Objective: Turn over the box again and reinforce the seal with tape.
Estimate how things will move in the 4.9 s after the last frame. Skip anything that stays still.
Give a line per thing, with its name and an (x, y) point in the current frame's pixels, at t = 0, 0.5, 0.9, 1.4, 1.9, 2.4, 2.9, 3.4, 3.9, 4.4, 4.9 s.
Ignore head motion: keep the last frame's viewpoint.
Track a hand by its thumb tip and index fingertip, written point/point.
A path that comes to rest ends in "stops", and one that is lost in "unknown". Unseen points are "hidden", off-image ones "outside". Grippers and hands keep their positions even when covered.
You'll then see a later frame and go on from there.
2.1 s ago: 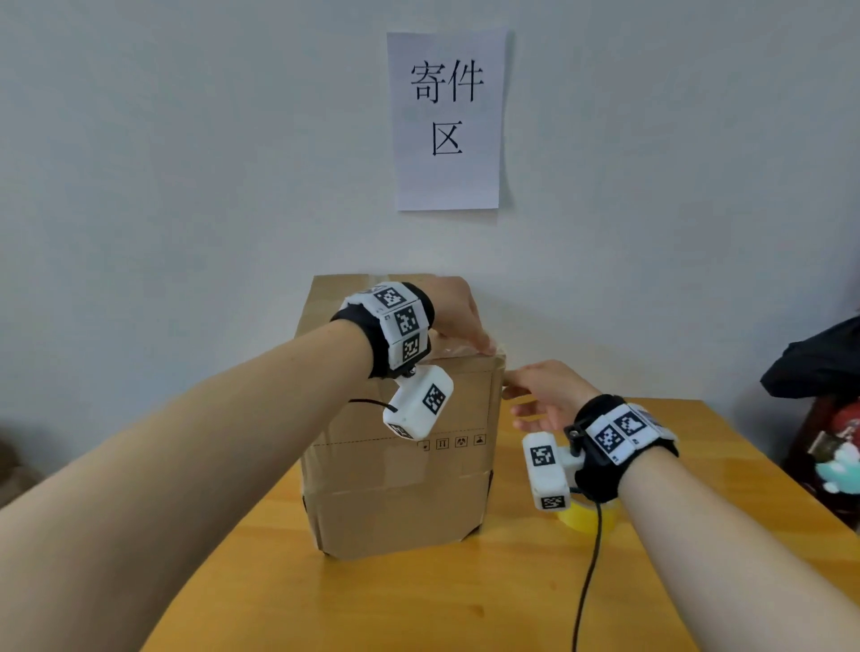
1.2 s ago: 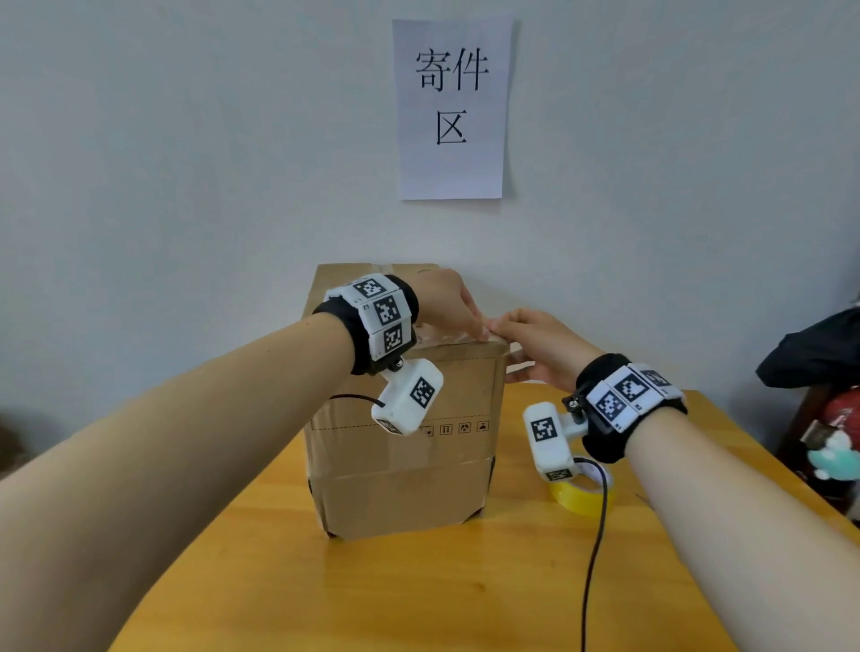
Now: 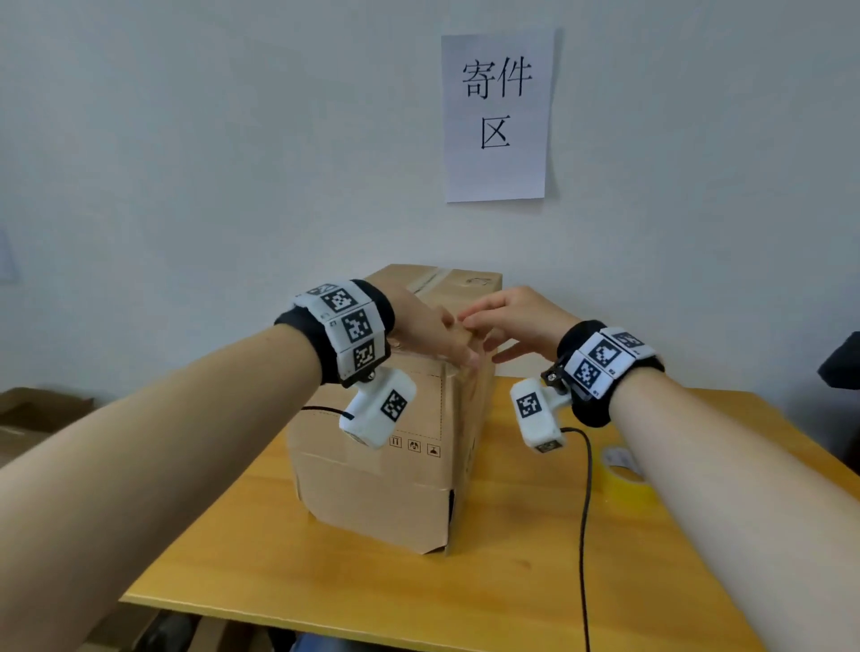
brown cardboard box: (396, 410) (437, 380) (462, 355) (438, 354) (429, 364) (445, 369) (483, 379) (484, 377) (453, 374) (450, 367) (450, 367)
yellow packing tape roll: (630, 480) (630, 480) (630, 480) (630, 480) (630, 480) (630, 480) (630, 480) (630, 480) (630, 480) (621, 477) (614, 450)
left hand: (475, 354)/(445, 318) (417, 353)/(436, 323) (364, 298)/(387, 299) (431, 293)/(449, 296) (524, 322)/(465, 320) (506, 338)/(485, 317) (469, 339)/(496, 327) (458, 338)/(464, 321) (447, 305)/(473, 308) (560, 311)/(577, 321) (554, 308)/(581, 314)
right hand: (465, 323)/(457, 321) (464, 302)/(463, 307) (530, 303)/(517, 293) (559, 286)/(546, 304) (521, 292)/(544, 279) (546, 294)/(561, 283) (580, 305)/(588, 311) (572, 315)/(580, 320) (556, 308)/(552, 304) (607, 463)/(626, 466) (603, 435)/(620, 430)

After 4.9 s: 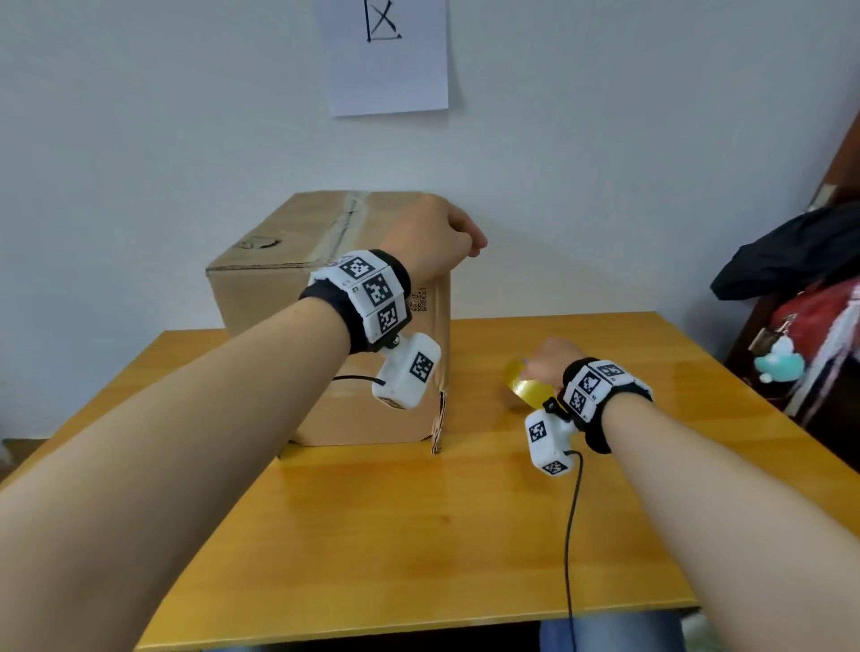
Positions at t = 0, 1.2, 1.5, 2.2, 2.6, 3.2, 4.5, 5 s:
yellow packing tape roll: (533, 384) (361, 201) (360, 202) (359, 200) (357, 200) (359, 201) (373, 196) (373, 196)
left hand: (456, 238)/(488, 244) (343, 146)/(333, 154) (335, 158)/(328, 158) (334, 154)/(323, 153) (336, 154)/(325, 152) (335, 156)/(324, 152) (345, 182)/(340, 161) (338, 177)/(335, 175)
right hand: (521, 373)/(537, 366) (358, 166)/(357, 185) (359, 185)/(359, 187) (345, 180)/(351, 188) (339, 176)/(346, 188) (338, 187)/(348, 191) (350, 203)/(370, 196) (346, 203)/(369, 198)

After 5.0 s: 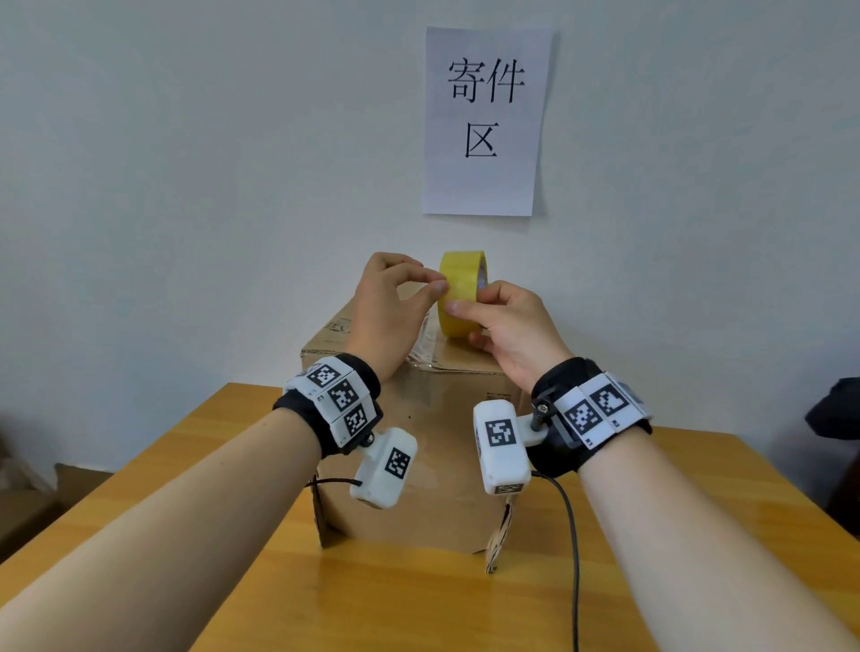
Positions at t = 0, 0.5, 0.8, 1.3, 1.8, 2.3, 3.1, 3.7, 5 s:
yellow packing tape roll: (462, 294) (463, 290) (479, 265) (510, 239) (510, 226) (516, 227) (509, 226) (518, 232) (526, 244)
left hand: (441, 279)/(439, 277) (448, 250)/(448, 261) (465, 216)/(465, 223) (486, 190)/(482, 207) (486, 191)/(494, 190) (492, 189)/(492, 197) (495, 186)/(496, 192) (493, 164)/(498, 172) (442, 90)/(444, 103)
right hand: (443, 303)/(466, 300) (441, 315)/(447, 299) (459, 256)/(460, 247) (476, 233)/(486, 231) (464, 236)/(491, 217) (478, 235)/(500, 222) (479, 232)/(495, 219) (490, 232)/(501, 243) (505, 256)/(509, 284)

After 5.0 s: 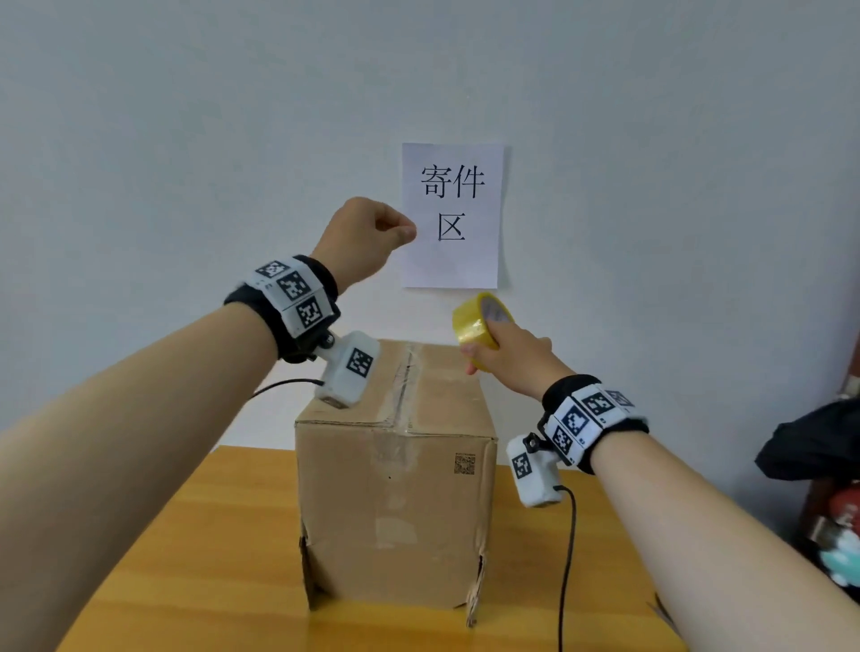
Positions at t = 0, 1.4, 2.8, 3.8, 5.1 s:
yellow packing tape roll: (482, 328) (446, 400) (466, 449) (463, 449) (457, 444)
left hand: (409, 221)/(411, 229) (270, 318)/(275, 318) (308, 435)/(310, 433) (304, 440)/(311, 435) (340, 452)/(322, 463)
right hand: (466, 338)/(471, 360) (425, 397)/(455, 415) (424, 431)/(481, 448) (424, 430)/(479, 450) (419, 424)/(465, 440)

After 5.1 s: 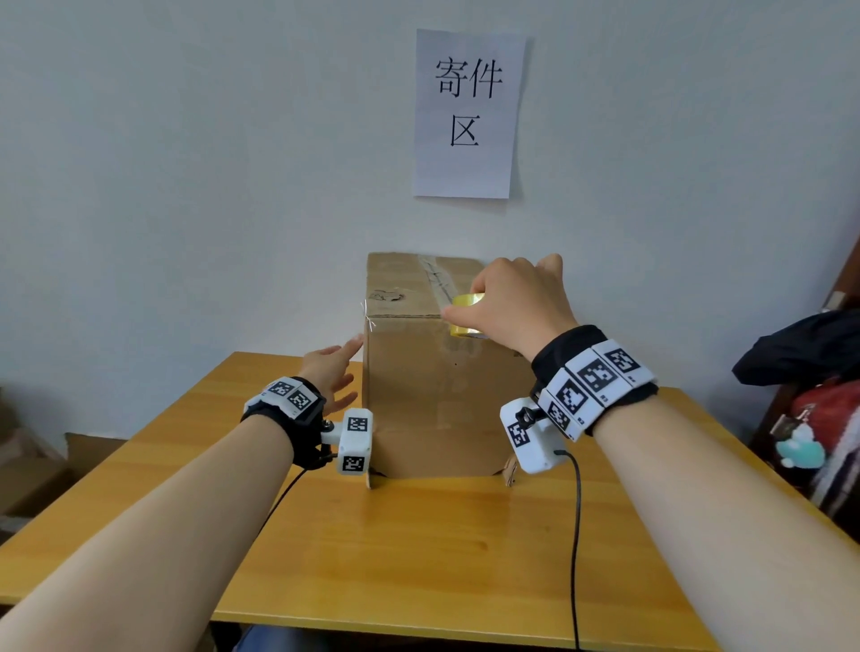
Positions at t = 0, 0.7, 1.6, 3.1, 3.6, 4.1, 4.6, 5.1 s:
yellow packing tape roll: (478, 316) (476, 315) (470, 312) (477, 328) (534, 311) (569, 318) (559, 323) (558, 326)
left hand: (365, 334)/(346, 349) (381, 292)/(354, 291) (408, 307)/(370, 277) (436, 303)/(404, 294) (438, 308)/(398, 294) (441, 305)/(400, 295) (433, 294)/(401, 300) (462, 311)/(410, 291)
right hand: (445, 297)/(485, 315) (443, 293)/(486, 314) (445, 293)/(476, 306) (456, 312)/(469, 321) (501, 293)/(522, 302) (544, 292)/(564, 304) stops

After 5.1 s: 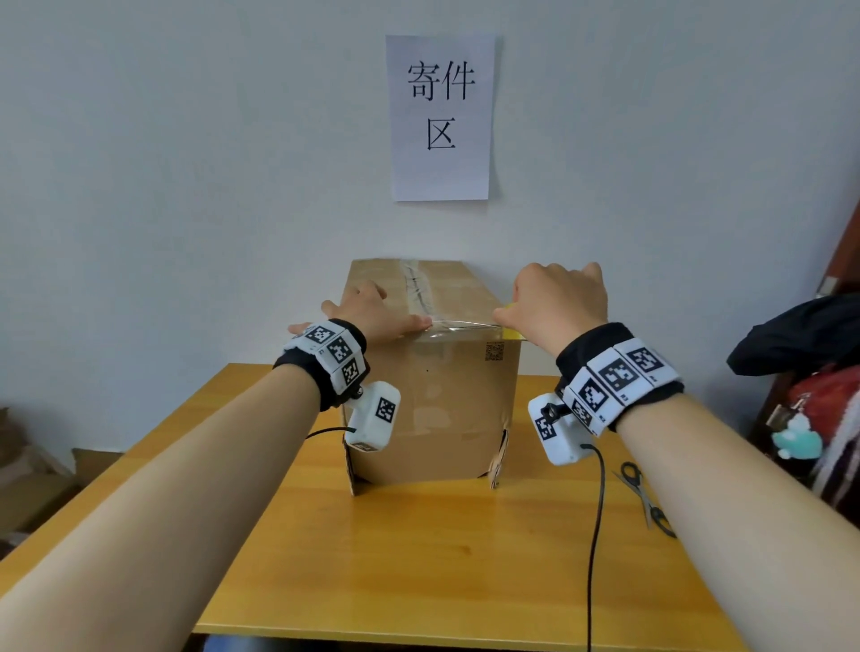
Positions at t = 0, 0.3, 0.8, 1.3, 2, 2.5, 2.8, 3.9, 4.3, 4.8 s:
yellow packing tape roll: (524, 329) (518, 331) (515, 332) (518, 333) (516, 332) (526, 333) (540, 339) (585, 325) (562, 327) (539, 348)
left hand: (431, 317)/(382, 299) (432, 318)/(385, 298) (404, 306)/(387, 297) (440, 304)/(424, 303) (467, 299)/(428, 294) (495, 306)/(484, 299) (502, 311)/(484, 306) (505, 310)/(479, 310) (467, 301)/(465, 309) (505, 322)/(438, 329)
right hand: (512, 300)/(530, 311) (508, 299)/(526, 309) (507, 300)/(525, 310) (511, 302)/(526, 312) (516, 300)/(528, 308) (494, 304)/(535, 313) (495, 327)/(534, 343) (557, 312)/(581, 326) (539, 312)/(563, 333) (512, 325)/(539, 341)

